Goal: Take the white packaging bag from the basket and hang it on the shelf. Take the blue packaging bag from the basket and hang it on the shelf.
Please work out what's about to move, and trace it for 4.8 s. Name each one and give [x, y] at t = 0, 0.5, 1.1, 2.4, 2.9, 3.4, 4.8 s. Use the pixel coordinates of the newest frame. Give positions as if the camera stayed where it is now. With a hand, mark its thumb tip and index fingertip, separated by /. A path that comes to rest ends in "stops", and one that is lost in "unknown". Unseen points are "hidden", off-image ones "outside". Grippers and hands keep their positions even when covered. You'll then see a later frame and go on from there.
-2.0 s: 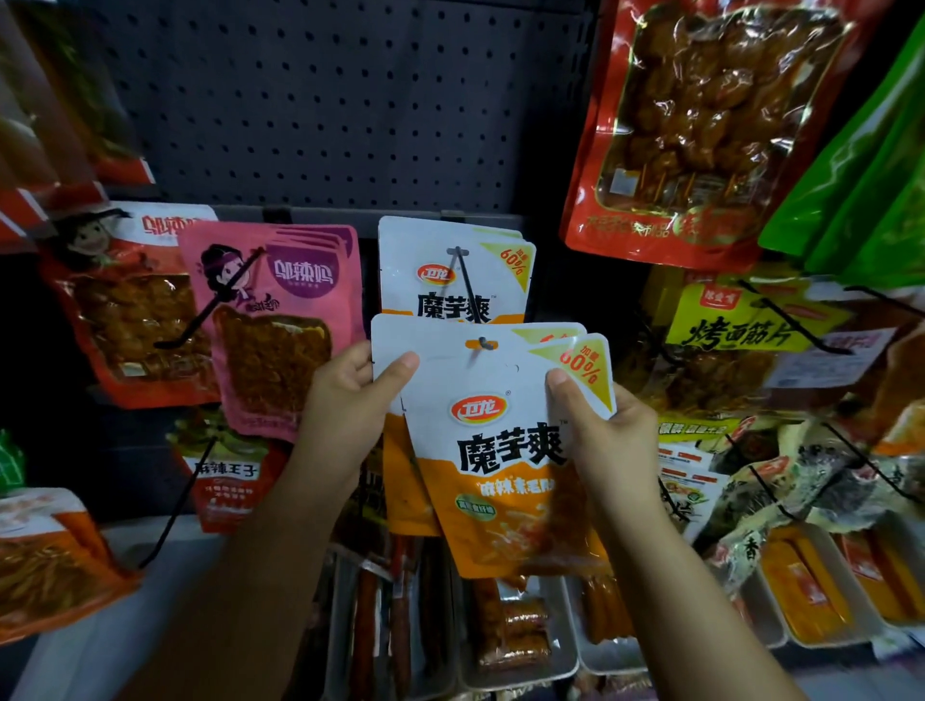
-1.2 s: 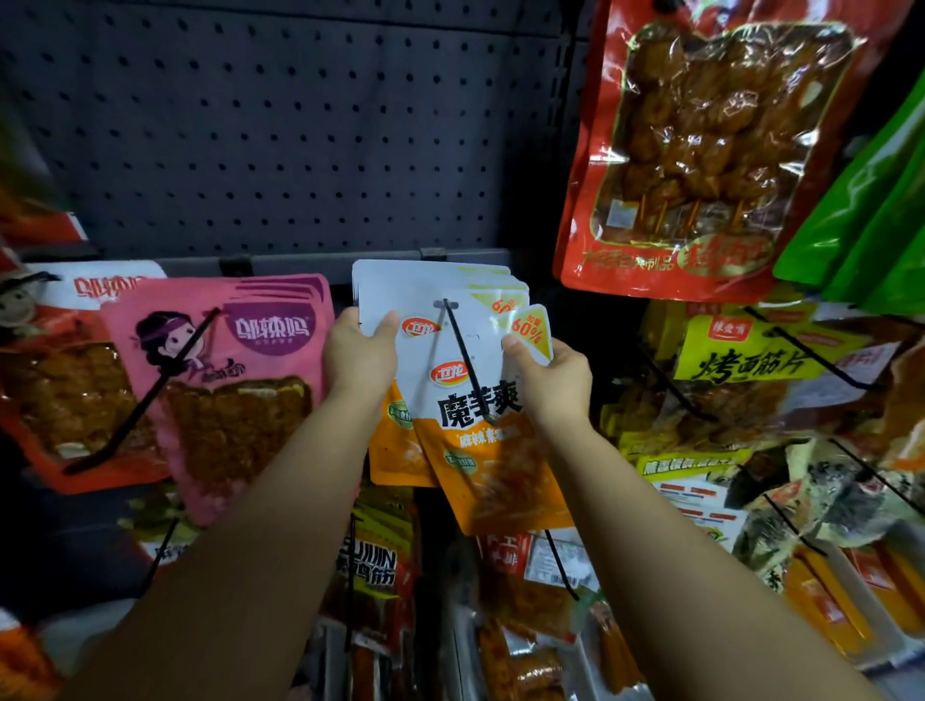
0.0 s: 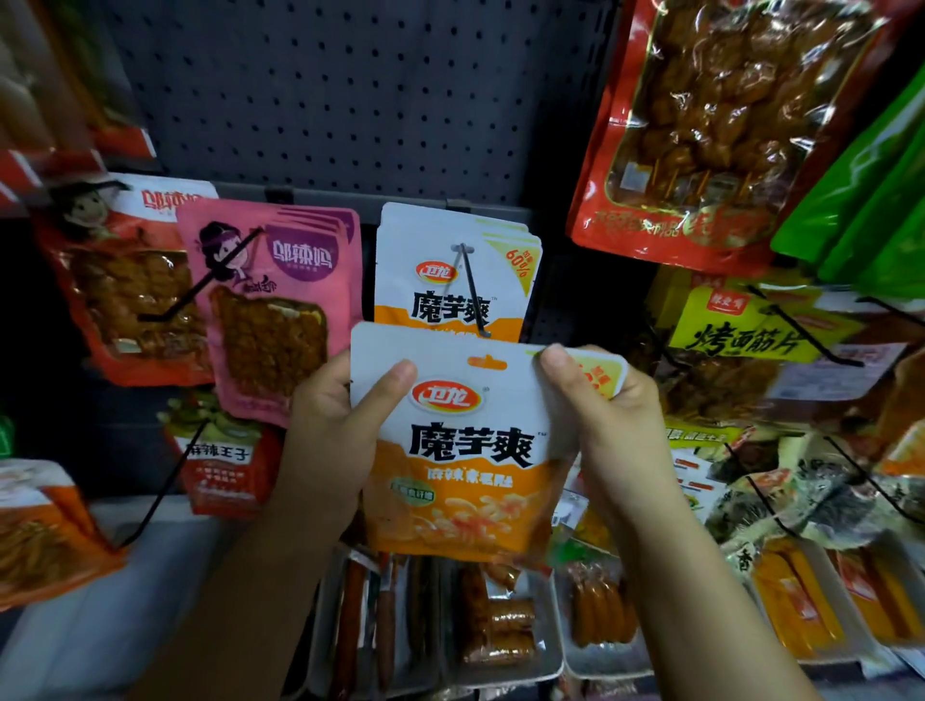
white and orange snack bag: [470, 444] [464, 427] [467, 376] [452, 316] stops
left hand: [411, 366]/[417, 342] [407, 339]/[417, 319] [406, 331]/[406, 322] [425, 350]/[372, 305] [427, 474]/[410, 431] outside outside
right hand: [541, 354]/[531, 371] [532, 322]/[523, 337] [530, 338]/[529, 341] [479, 370]/[505, 347] [531, 450]/[546, 421] outside outside

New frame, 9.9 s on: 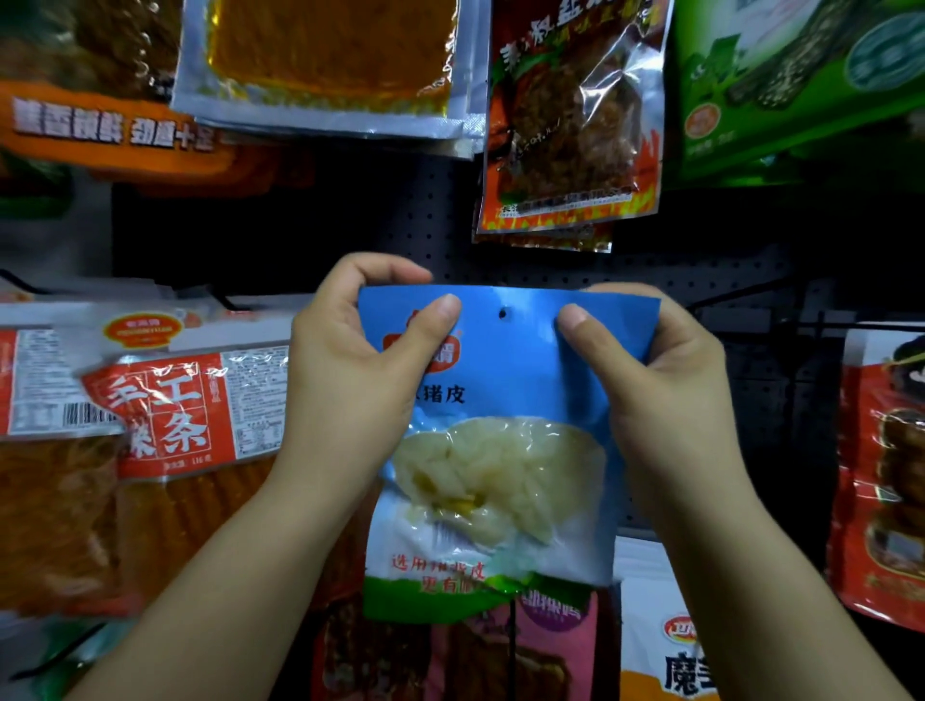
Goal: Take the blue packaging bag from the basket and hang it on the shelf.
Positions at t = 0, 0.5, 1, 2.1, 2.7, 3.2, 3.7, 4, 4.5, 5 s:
blue pork skin snack bag: [499, 455] [494, 442] [501, 418] [509, 397] [504, 397] [533, 608] stops
left hand: [456, 290]/[432, 277] [452, 274]/[429, 260] [468, 378]/[443, 362] [489, 419]/[450, 386] [465, 491]/[435, 469] outside unknown
right hand: [561, 306]/[572, 316] [555, 287]/[560, 279] [561, 380]/[552, 402] [536, 423]/[542, 418] [529, 495]/[540, 498] outside unknown

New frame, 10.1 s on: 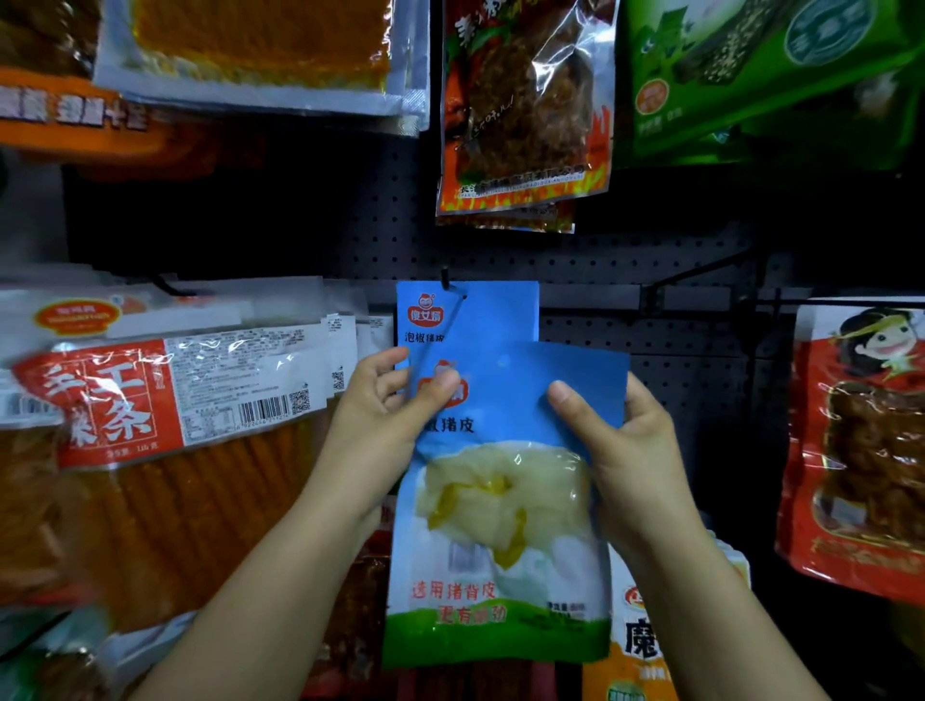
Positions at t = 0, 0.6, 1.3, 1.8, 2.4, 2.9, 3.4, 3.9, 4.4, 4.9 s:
blue pork skin snack bag: [503, 503] [432, 430] [438, 433] [455, 413] [470, 385] [472, 384] [467, 392] stops
left hand: [459, 374]/[418, 343] [377, 270]/[366, 266] [384, 283]/[380, 285] [414, 319]/[400, 314] [436, 339]/[399, 317] [442, 405]/[410, 365] [418, 524]/[400, 481] outside outside outside
right hand: [553, 387]/[555, 374] [522, 268]/[500, 275] [515, 278]/[500, 293] [528, 313]/[543, 360] [517, 347]/[539, 359] [509, 407]/[530, 435] [515, 518]/[536, 509] outside unknown

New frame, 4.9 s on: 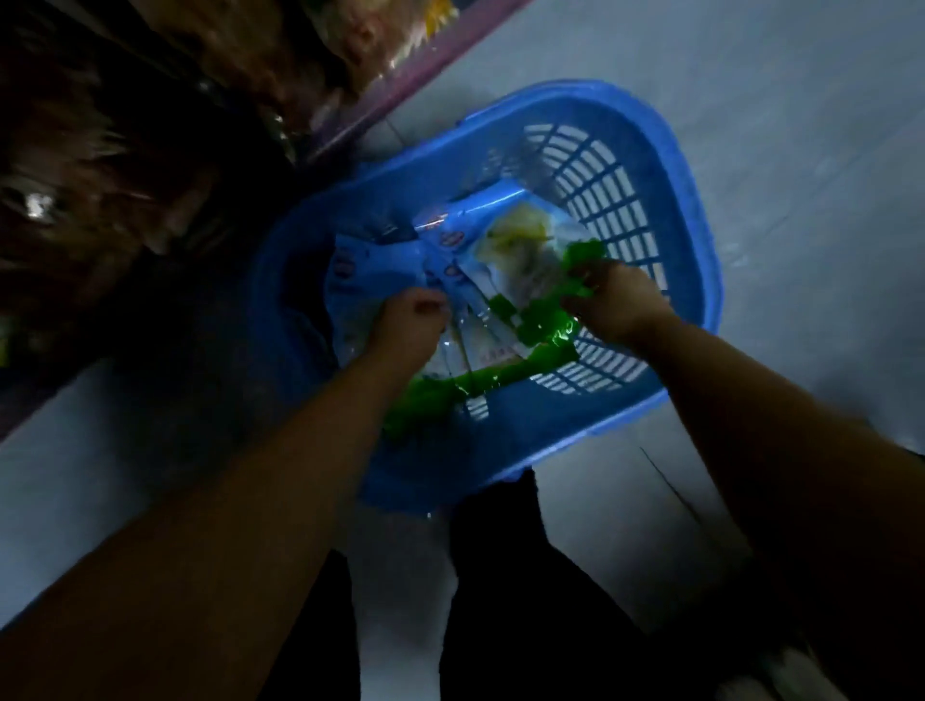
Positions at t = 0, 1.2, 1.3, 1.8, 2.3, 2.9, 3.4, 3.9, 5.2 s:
blue pork skin snack bag: [474, 311] [443, 301] [434, 306] [415, 302] [368, 329] hidden hidden hidden hidden
blue pork skin snack bag: [517, 253] [551, 324] [544, 325] [511, 318] [575, 377] hidden hidden hidden hidden
left hand: [443, 314]/[443, 304] [420, 313]/[409, 303] [410, 312]/[404, 297] [373, 248]/[425, 270] [362, 322]/[355, 326] unknown
right hand: [557, 301]/[567, 279] [569, 273]/[596, 262] [565, 283]/[589, 265] [534, 286]/[538, 278] [565, 279]/[567, 266] unknown

